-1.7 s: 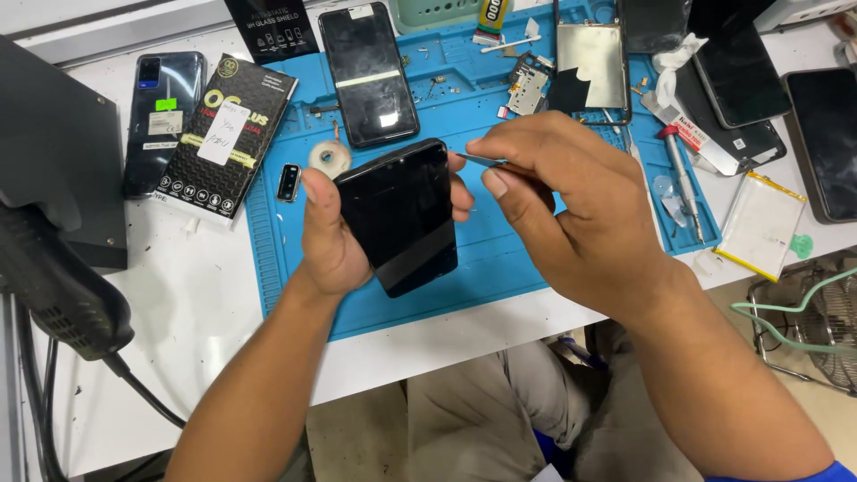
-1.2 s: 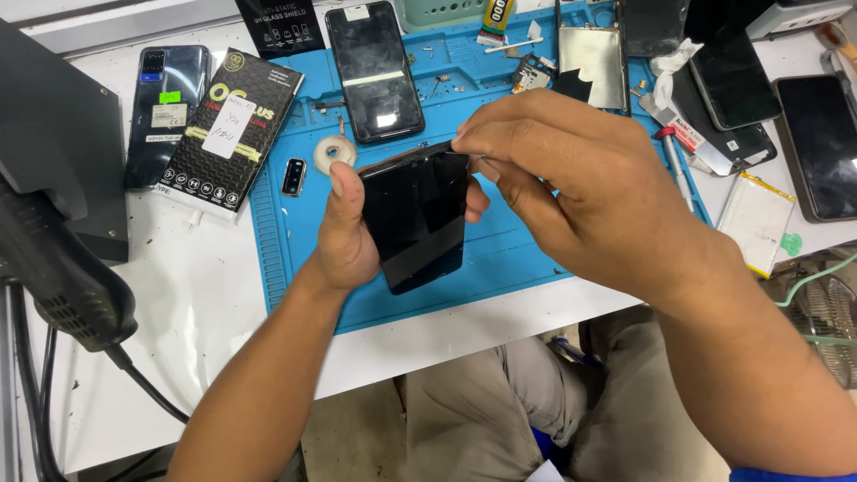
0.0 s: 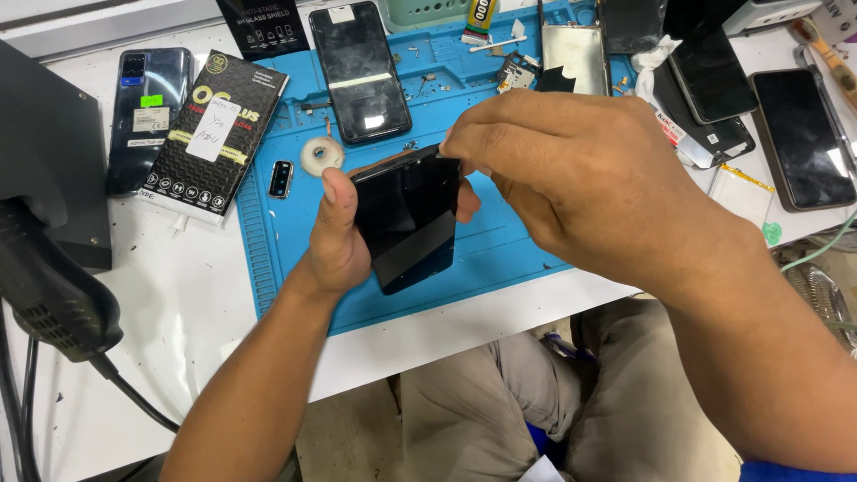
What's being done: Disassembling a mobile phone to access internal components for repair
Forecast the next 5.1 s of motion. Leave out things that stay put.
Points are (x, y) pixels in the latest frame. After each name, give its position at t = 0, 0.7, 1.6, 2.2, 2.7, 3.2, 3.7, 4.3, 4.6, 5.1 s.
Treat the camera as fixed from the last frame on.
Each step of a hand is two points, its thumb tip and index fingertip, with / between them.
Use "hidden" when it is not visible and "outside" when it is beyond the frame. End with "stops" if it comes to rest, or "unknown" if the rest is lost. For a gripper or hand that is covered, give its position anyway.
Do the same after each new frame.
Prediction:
black smartphone with lifting screen: (407, 218) (411, 223) (407, 217) (430, 185) (425, 198) (425, 195) (455, 178) (445, 193) (416, 185) (451, 189)
left hand: (331, 177)/(465, 178) (336, 193)/(456, 220) (372, 207)/(454, 213) (486, 211)/(412, 125) (481, 216)/(396, 156) (482, 189)/(397, 150) (498, 144)/(434, 134) (454, 154)/(434, 146) (419, 144)/(411, 148) (477, 158)/(423, 163)
right hand: (522, 132)/(450, 152) (490, 151)/(444, 160) (503, 146)/(469, 173) (493, 145)/(472, 137) (488, 151)/(471, 164) (481, 151)/(445, 149) (520, 145)/(477, 131) (512, 164)/(489, 158) (474, 162)/(469, 166) (512, 160)/(472, 168)

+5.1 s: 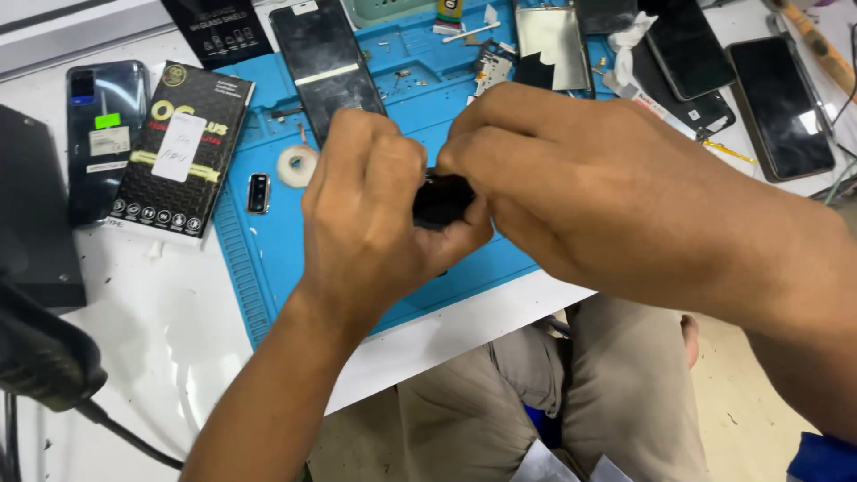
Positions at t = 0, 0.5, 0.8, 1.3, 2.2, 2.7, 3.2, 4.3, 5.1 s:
black smartphone with lifting screen: (442, 204) (446, 212) (447, 214) (457, 236) (443, 242) (446, 218) (450, 216) (458, 218) (446, 212)
orange-handled pry blade: hidden (467, 178) (472, 179) (479, 215) (477, 193) (476, 180) (459, 188) (486, 185) (490, 149)
left hand: (466, 168)/(410, 179) (482, 174)/(417, 186) (486, 178)/(416, 191) (486, 205)/(420, 216) (491, 222)/(417, 224) (476, 187)/(409, 191) (469, 176)/(416, 199) (482, 176)/(419, 199) (477, 175)/(411, 190)
right hand: (505, 172)/(464, 182) (495, 178)/(467, 190) (500, 176)/(467, 196) (515, 217)/(490, 227) (550, 240)/(519, 244) (504, 182)/(491, 184) (502, 173)/(531, 197) (494, 173)/(526, 212) (497, 173)/(502, 203)

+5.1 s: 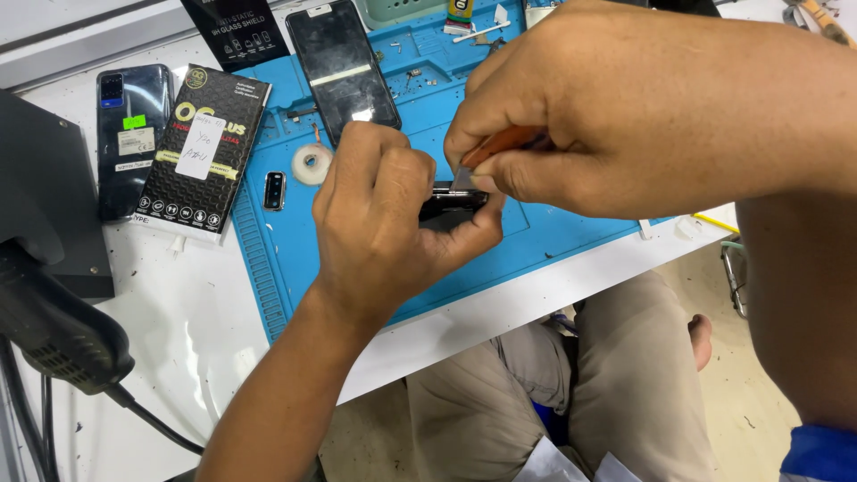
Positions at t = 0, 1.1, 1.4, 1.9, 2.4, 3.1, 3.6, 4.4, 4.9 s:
orange-handled pry blade: (493, 147) (468, 135) (466, 138) (459, 134) (469, 119) (463, 121) (465, 127) stops
left hand: (480, 172)/(417, 187) (478, 172)/(403, 188) (486, 177)/(407, 191) (495, 182)/(401, 196) (502, 181)/(410, 175) (510, 191)/(418, 171) (506, 187)/(416, 170) (509, 190)/(412, 180) (508, 192)/(414, 173)
right hand: (499, 171)/(504, 199) (478, 167)/(507, 190) (474, 166)/(532, 178) (470, 168)/(521, 182) (465, 156)/(494, 180) (487, 153)/(518, 163) (510, 144)/(538, 169) (469, 158)/(517, 182) (476, 158)/(523, 181)

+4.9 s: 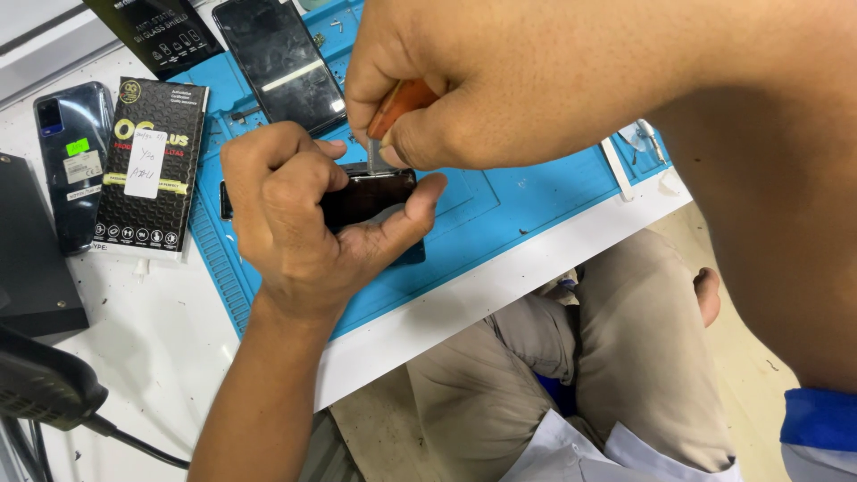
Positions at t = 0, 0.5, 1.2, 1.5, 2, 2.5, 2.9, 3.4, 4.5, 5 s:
black smartphone with lifting screen: (367, 204) (367, 203) (362, 205) (357, 204) (354, 207) (359, 202) (358, 199) (361, 200) (410, 233) (435, 246)
orange-handled pry blade: (396, 111) (394, 110) (356, 129) (347, 123) (358, 130) (545, 63) (538, 97) (527, 97) stops
thin clear plastic pry card: (633, 137) (633, 137) (633, 137) hidden hidden hidden hidden hidden (555, 182) (474, 243)
left hand: (441, 178)/(324, 173) (436, 171)/(328, 169) (405, 162)/(322, 182) (390, 158)/(316, 176) (389, 161)/(316, 182) (406, 168)/(323, 178) (410, 163)/(315, 194) (412, 168)/(320, 190) (452, 202)/(368, 223) (478, 234)/(393, 248)
right hand: (391, 146)/(447, 166) (391, 149)/(447, 173) (388, 156)/(377, 156) (407, 149)/(359, 145) (434, 146)/(395, 153) (532, 74)/(548, 70) (535, 101)/(525, 91) (637, 128)/(621, 100) (570, 201)/(561, 194) (498, 233)/(477, 242)

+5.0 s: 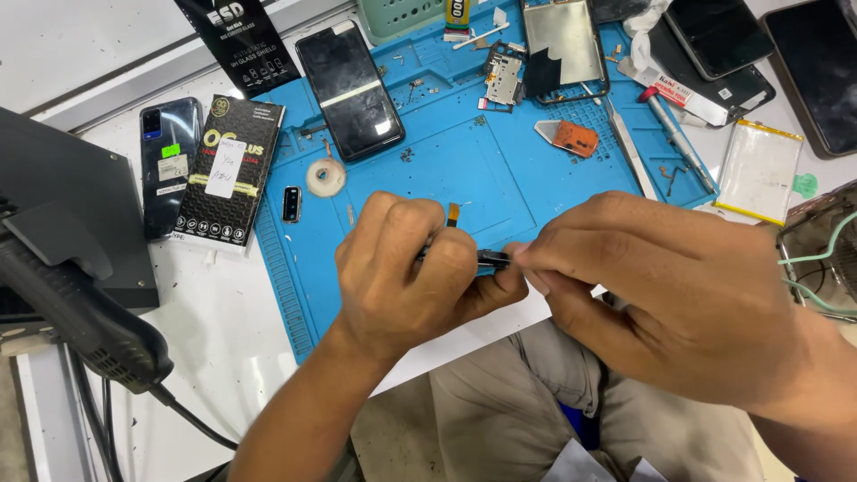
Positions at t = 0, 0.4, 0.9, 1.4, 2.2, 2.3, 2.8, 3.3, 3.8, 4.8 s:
black smartphone with lifting screen: (485, 262) (484, 262) (478, 251) (464, 251) (459, 238) (453, 233) (445, 222) (443, 218) (443, 214) (424, 205)
thin clear plastic pry card: (520, 262) hidden hidden hidden hidden hidden hidden hidden hidden (484, 156)
left hand: (524, 254)/(447, 261) (523, 262)/(445, 263) (513, 240)/(444, 248) (489, 228)/(439, 236) (482, 201)/(422, 233) (479, 198)/(419, 228) (474, 198)/(415, 210) (468, 196)/(415, 194) (466, 189)/(411, 197) (456, 165)/(391, 174)
right hand: (542, 255)/(524, 260) (527, 258)/(525, 264) (531, 288)/(502, 263) (527, 256)/(517, 276) (536, 211)/(553, 236) (536, 199)/(552, 229) (511, 186)/(520, 220) (499, 190)/(494, 212) (490, 189)/(486, 204) (474, 188)/(463, 174)

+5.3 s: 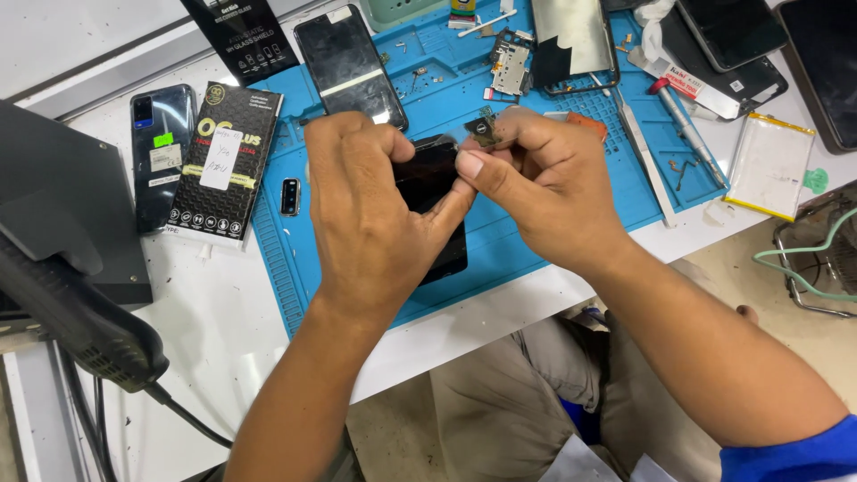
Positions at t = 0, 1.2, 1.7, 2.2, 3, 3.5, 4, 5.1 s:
black smartphone with lifting screen: (431, 194) (417, 200) (397, 191) (400, 194) (470, 203) (465, 209) (468, 208) (456, 198)
thin clear plastic pry card: (482, 131) (469, 128) (438, 122) (433, 124) (550, 198) (508, 201) (502, 198) (484, 181)
left hand: (471, 149)/(396, 154) (468, 163)/(379, 150) (452, 155)/(362, 150) (451, 154)/(364, 146) (520, 203)/(444, 185) (495, 192)/(449, 193) (491, 192)/(447, 190) (478, 177)/(434, 174)
right hand: (464, 156)/(503, 181) (755, 215)/(745, 236) (705, 281)/(703, 295) (711, 229)/(710, 226) (569, 226)/(583, 153) (529, 209)/(512, 210) (526, 202)/(510, 207) (503, 187)/(498, 191)

